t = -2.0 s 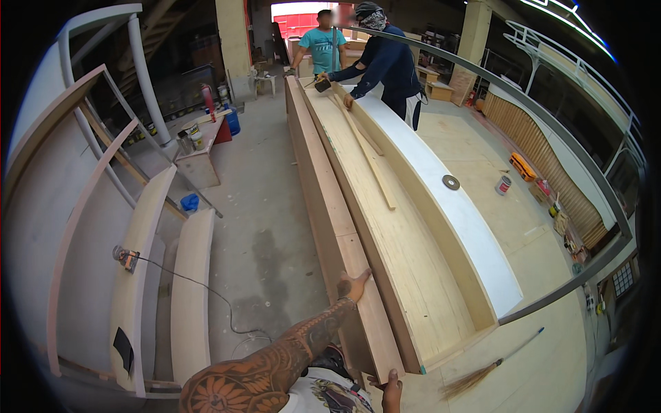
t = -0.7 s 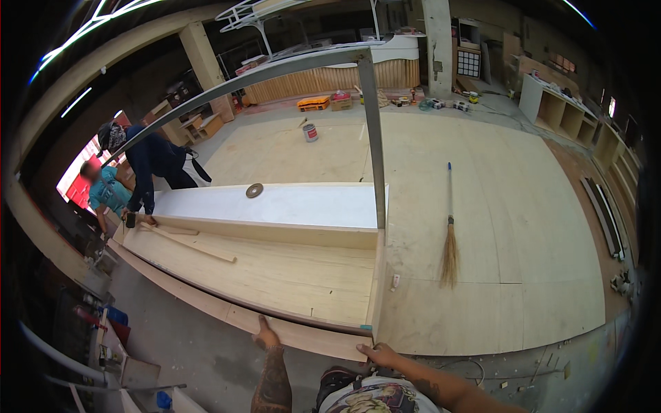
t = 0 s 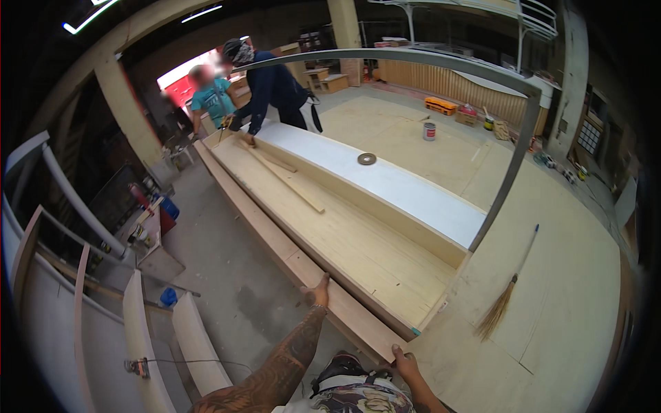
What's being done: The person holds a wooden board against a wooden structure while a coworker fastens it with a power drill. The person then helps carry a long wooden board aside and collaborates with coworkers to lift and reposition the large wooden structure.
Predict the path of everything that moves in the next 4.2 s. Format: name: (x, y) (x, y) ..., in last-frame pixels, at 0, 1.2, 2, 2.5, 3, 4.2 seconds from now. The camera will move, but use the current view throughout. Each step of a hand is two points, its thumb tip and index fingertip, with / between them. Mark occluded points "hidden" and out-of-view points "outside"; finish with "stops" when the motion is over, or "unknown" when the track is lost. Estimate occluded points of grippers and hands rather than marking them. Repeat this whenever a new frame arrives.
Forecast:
long wooden board panel: (274, 240) (266, 254) (272, 248) (270, 249) (276, 261) (272, 257)
left hand: (329, 275)/(302, 288) (315, 287)/(301, 296) (319, 286)/(310, 292) (315, 295)/(309, 304) (365, 354)/(365, 356) (376, 353)/(376, 355)
right hand: (395, 346)/(391, 363) (400, 358)/(381, 363) (396, 347)/(381, 346) (388, 356)/(376, 355) (378, 364)/(373, 360) (378, 366)/(376, 359)

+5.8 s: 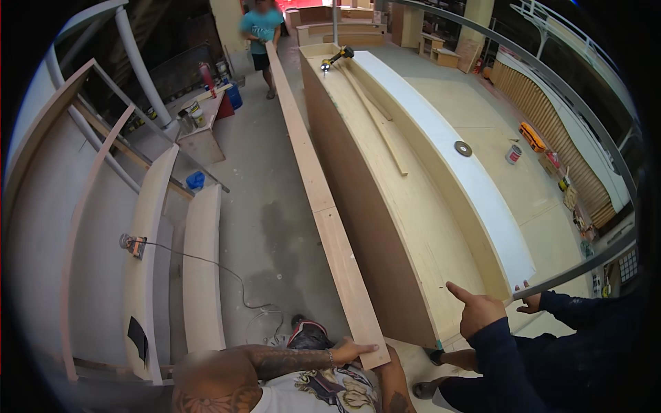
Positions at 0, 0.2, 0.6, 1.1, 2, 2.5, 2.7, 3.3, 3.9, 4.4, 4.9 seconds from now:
long wooden board panel: (321, 201) (323, 200) (313, 200) (287, 181) (269, 149) (279, 132) (279, 127) (266, 113) (268, 93) (264, 90) (259, 86)
left hand: (377, 346)/(374, 345) (371, 351)/(367, 351) (364, 352)/(358, 352) (332, 326)/(330, 328) (293, 264)/(295, 270) (288, 218)/(289, 228) (294, 213)/(295, 226) (284, 179)/(285, 193) (278, 137)/(276, 152) (271, 126)/(273, 137) (267, 121)/(268, 133)
right hand: (483, 296)/(461, 270) (446, 298)/(435, 266) (354, 351)/(352, 336) (369, 280)/(359, 269) (299, 280)/(297, 279) (300, 240)/(289, 241) (304, 234)/(293, 236) (297, 196)/(287, 198) (287, 157)/(278, 160) (284, 148)/(276, 150) (279, 141)/(272, 140)

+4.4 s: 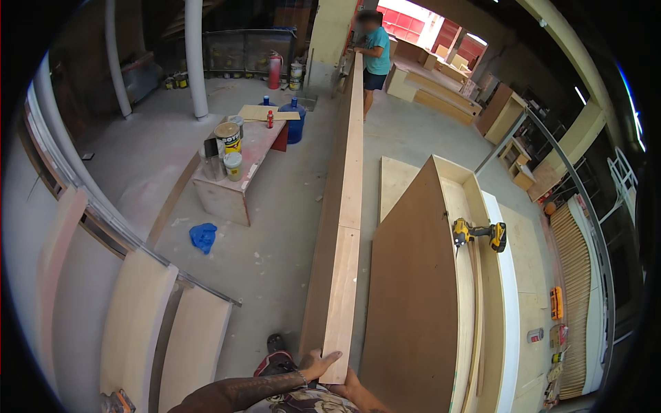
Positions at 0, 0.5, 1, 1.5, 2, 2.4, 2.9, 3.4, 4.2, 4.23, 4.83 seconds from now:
long wooden board panel: (344, 225) (337, 201) (331, 199) (320, 184) (324, 191) (331, 199) (333, 188) (331, 192) (329, 187) (331, 193) (328, 187)
left hand: (339, 354)/(332, 355) (332, 321)/(324, 327) (323, 320)/(317, 326) (310, 320)/(307, 322) (306, 317)/(300, 321) (316, 321)/(310, 327) (314, 318)/(302, 321) (309, 316)/(299, 322) (313, 308)/(304, 316) (313, 307)/(303, 316) (309, 303)/(301, 311)
right hand: (338, 361)/(326, 359) (334, 336)/(323, 330) (328, 331)/(315, 327) (317, 330)/(304, 327) (316, 332)/(304, 328) (318, 339)/(305, 337) unknown

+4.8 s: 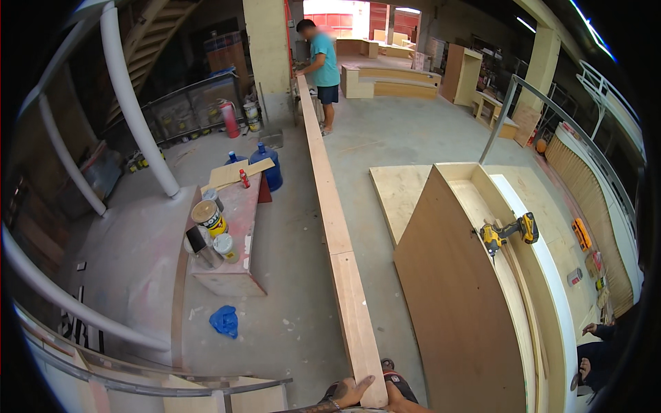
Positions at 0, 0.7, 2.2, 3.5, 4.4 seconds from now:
long wooden board panel: (339, 246) (337, 245) (340, 249) (331, 212) (309, 197)
left hand: (370, 378)/(363, 384) (375, 378)/(370, 380) (365, 355)/(357, 357) (351, 287)/(344, 294) (323, 260)/(315, 269)
right hand: (377, 385)/(362, 386) (380, 383)/(366, 384) (377, 386)/(363, 388) (361, 326)/(350, 325) (339, 300)/(324, 299)

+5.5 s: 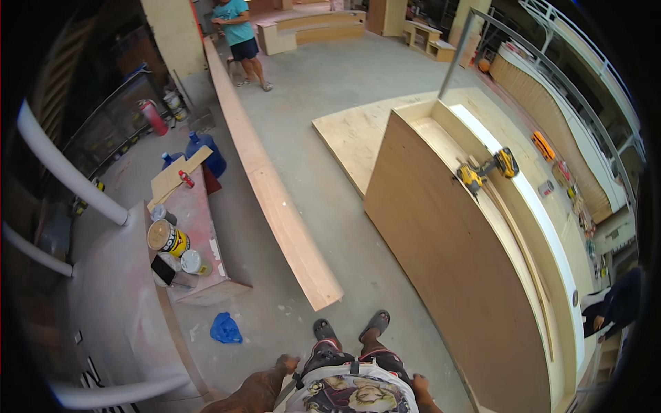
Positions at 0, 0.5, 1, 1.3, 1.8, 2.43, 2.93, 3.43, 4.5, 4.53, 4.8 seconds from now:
large wooden counter structure with metal frame: (491, 237) (491, 237) (491, 237) (491, 237) (491, 237) (561, 343) (559, 336) (559, 334) (551, 297) (551, 296) (554, 284)
left hand: (302, 355)/(298, 362) (340, 314)/(334, 320) (404, 367)/(399, 365) (491, 342)/(483, 336) (545, 360)/(552, 349) (538, 374)/(543, 366) (541, 384)/(541, 375) (542, 385)/(543, 376) (534, 339)/(524, 332) (534, 335)/(524, 329) (539, 308)/(528, 305)
right hand: (416, 375)/(414, 376) (411, 355)/(412, 349) (446, 412)/(443, 410) outside (538, 408)/(540, 406) outside (542, 412)/(547, 409) (544, 411)/(546, 410) (542, 412)/(544, 409) outside/(543, 409) (551, 395)/(550, 393)

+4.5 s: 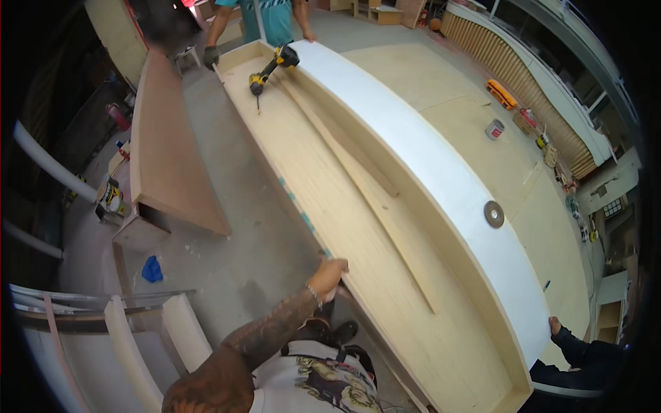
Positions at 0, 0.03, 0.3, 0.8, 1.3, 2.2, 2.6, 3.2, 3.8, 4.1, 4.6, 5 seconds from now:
large wooden counter structure with metal frame: (398, 212) (396, 208) (383, 185) (342, 138) (344, 103) (246, 46) (251, 39) (244, 26) (223, 15) (227, 7) (227, 5) (234, 7)
left hand: (347, 268)/(344, 260) (344, 261)/(343, 254) (331, 213)/(331, 214) (318, 151)/(300, 158) (313, 133)/(300, 140) (213, 51)/(212, 43) (218, 47)/(222, 41) (213, 48)/(213, 47) (209, 40)/(209, 40) (204, 36)/(205, 36) (198, 25)/(198, 24) (195, 29)/(196, 26)
right hand: outside/(446, 408) outside/(444, 408) (442, 388)/(445, 384) (453, 345)/(450, 343) (446, 323)/(439, 315) (284, 128)/(288, 131) (225, 74)/(226, 82) (214, 52)/(217, 50) (206, 40)/(208, 38) (202, 34)/(205, 33) (197, 27)/(199, 27) (196, 29)/(198, 30)

